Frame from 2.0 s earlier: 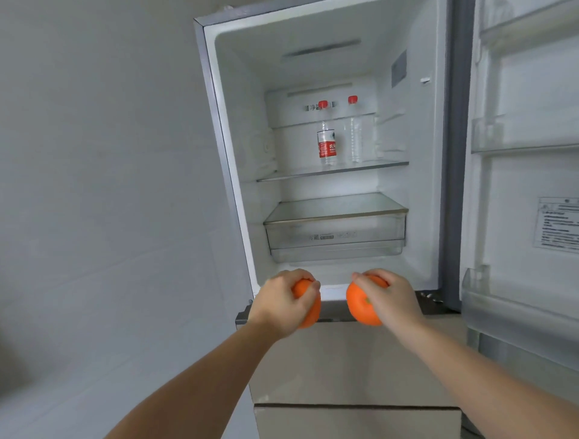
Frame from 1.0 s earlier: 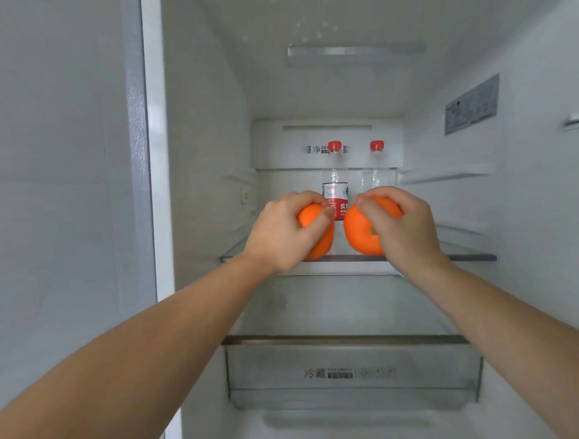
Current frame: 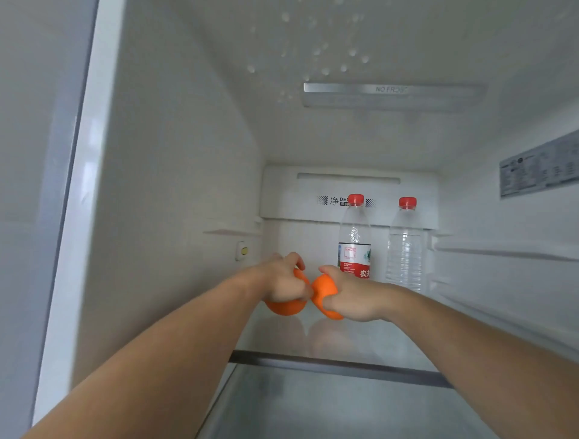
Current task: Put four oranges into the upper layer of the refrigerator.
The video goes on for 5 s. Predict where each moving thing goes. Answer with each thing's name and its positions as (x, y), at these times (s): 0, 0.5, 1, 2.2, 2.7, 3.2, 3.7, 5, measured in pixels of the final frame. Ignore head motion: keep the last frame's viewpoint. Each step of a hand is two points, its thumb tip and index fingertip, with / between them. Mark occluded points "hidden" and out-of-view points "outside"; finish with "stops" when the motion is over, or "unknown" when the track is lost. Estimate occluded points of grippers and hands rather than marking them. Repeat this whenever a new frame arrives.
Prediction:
orange: (287, 294) (290, 280) (286, 282) (284, 279) (287, 277) (282, 278) (282, 278) hidden
orange: (330, 296) (328, 292) (324, 290) (314, 287) (315, 286) (316, 285) (316, 285) hidden
left hand: (311, 295)/(304, 269) (307, 290)/(291, 261) (302, 290)/(281, 266) (283, 294)/(284, 259) (295, 282)/(292, 247) (299, 292)/(295, 275) (321, 353)/(322, 310) unknown
right hand: (319, 298)/(320, 265) (306, 295)/(331, 272) (308, 292)/(330, 273) (318, 293)/(317, 277) (311, 280)/(317, 259) (344, 292)/(352, 277) (376, 369)/(398, 313) unknown

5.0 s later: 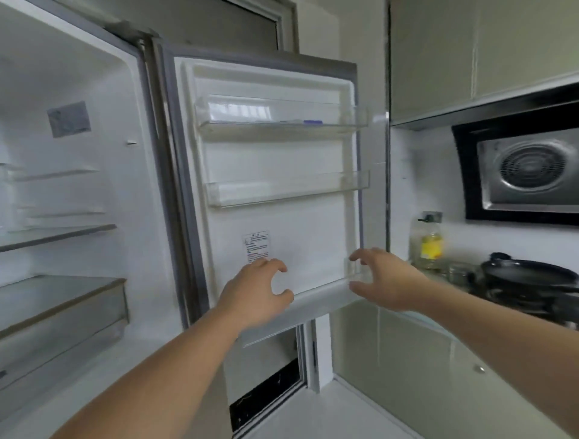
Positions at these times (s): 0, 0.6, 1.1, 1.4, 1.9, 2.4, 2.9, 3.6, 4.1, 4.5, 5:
left hand: (291, 287)/(288, 265) outside outside outside outside outside outside outside outside outside outside
right hand: (349, 283)/(349, 255) outside unknown

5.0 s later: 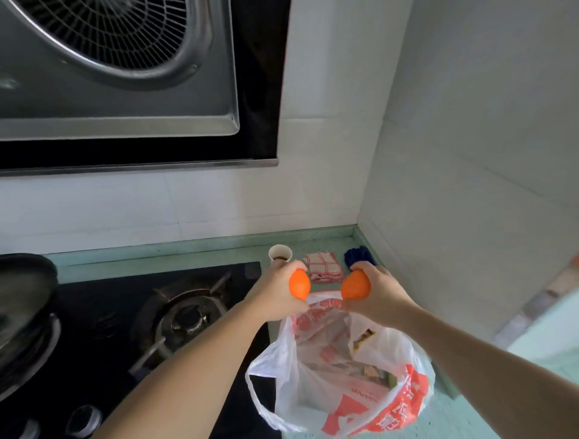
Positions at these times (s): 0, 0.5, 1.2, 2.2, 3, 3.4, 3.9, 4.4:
orange: (298, 284) (256, 308) hidden hidden hidden hidden hidden hidden
orange: (356, 286) (338, 301) outside hidden hidden hidden hidden hidden
left hand: (304, 306)/(307, 269) (288, 318)/(266, 289) unknown
right hand: (339, 302)/(349, 265) (319, 299)/(333, 277) unknown

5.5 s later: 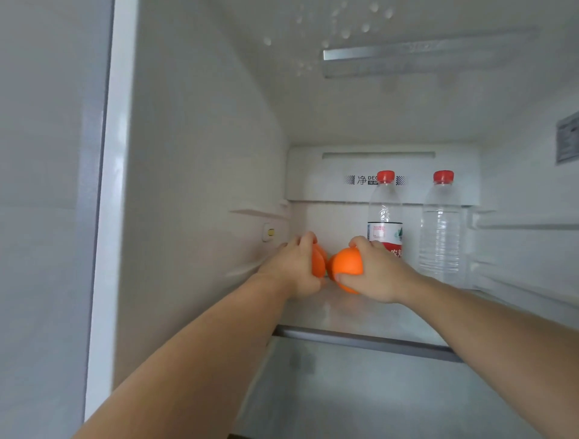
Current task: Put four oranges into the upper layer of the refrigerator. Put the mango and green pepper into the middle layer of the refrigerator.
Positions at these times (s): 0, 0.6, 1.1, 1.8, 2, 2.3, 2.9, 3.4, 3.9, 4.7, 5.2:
orange: (311, 262) (307, 264) (305, 266) (290, 265) (290, 265) (290, 265) (290, 265) hidden hidden hidden hidden
left hand: (322, 276)/(312, 240) (314, 274)/(311, 244) (314, 276)/(313, 245) (342, 286)/(335, 252) (369, 294)/(356, 258) (384, 345)/(377, 291) unknown
right hand: (334, 277)/(348, 246) (336, 279)/(346, 245) (333, 284)/(343, 244) (359, 300)/(366, 251) (393, 295)/(406, 248) (413, 339)/(445, 273) unknown

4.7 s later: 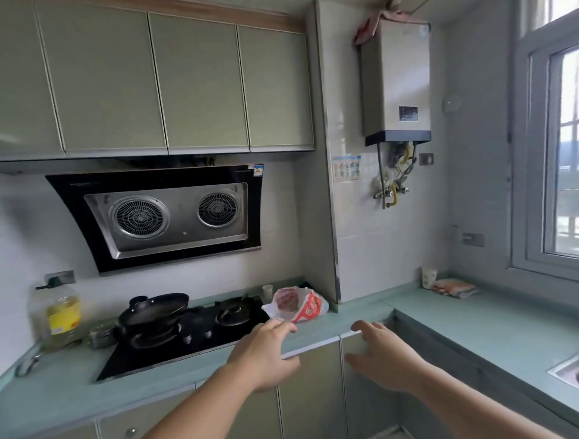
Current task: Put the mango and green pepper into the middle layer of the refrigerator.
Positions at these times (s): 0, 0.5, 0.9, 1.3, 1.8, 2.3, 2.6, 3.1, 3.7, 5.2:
yellow mango: hidden hidden hidden hidden hidden hidden hidden (310, 291) (316, 297) (268, 261)
green bell pepper: hidden hidden hidden hidden hidden hidden hidden (319, 301) (316, 306) (289, 264)
white and red plastic bag: (297, 305) (297, 305) (297, 305) (297, 305) (297, 305) (295, 300) (300, 299) (305, 294) stops
left hand: (300, 353)/(299, 325) (258, 316)/(259, 299) (262, 306)/(264, 293) (275, 294)/(275, 287) (278, 289)/(278, 285) (283, 302)/(283, 299) (293, 303)/(294, 300) (308, 298)/(312, 288) (316, 297)/(315, 298) (274, 260)/(272, 260)
right hand: (343, 352)/(349, 323) (290, 312)/(295, 292) (287, 302)/(291, 288) (297, 294)/(301, 287) (291, 292)/(294, 289) (295, 303)/(291, 304) (313, 293)/(308, 289) (320, 291)/(317, 284) (311, 310)/(313, 302) (284, 255)/(285, 259)

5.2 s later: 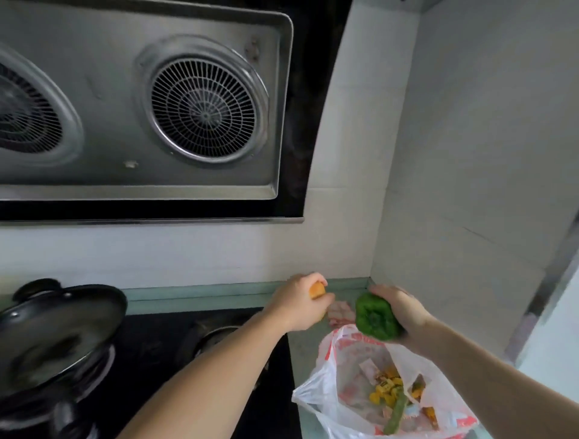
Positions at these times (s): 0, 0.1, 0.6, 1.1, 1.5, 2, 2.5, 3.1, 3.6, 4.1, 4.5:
yellow mango: (316, 291) (296, 292) outside hidden hidden hidden hidden hidden hidden hidden hidden
green bell pepper: (377, 317) (363, 317) outside hidden hidden hidden hidden hidden hidden hidden hidden
left hand: (333, 294)/(326, 286) (314, 291)/(307, 284) outside/(204, 426) unknown
right hand: (365, 287)/(365, 293) (351, 292)/(349, 299) (304, 421)/(313, 410) unknown

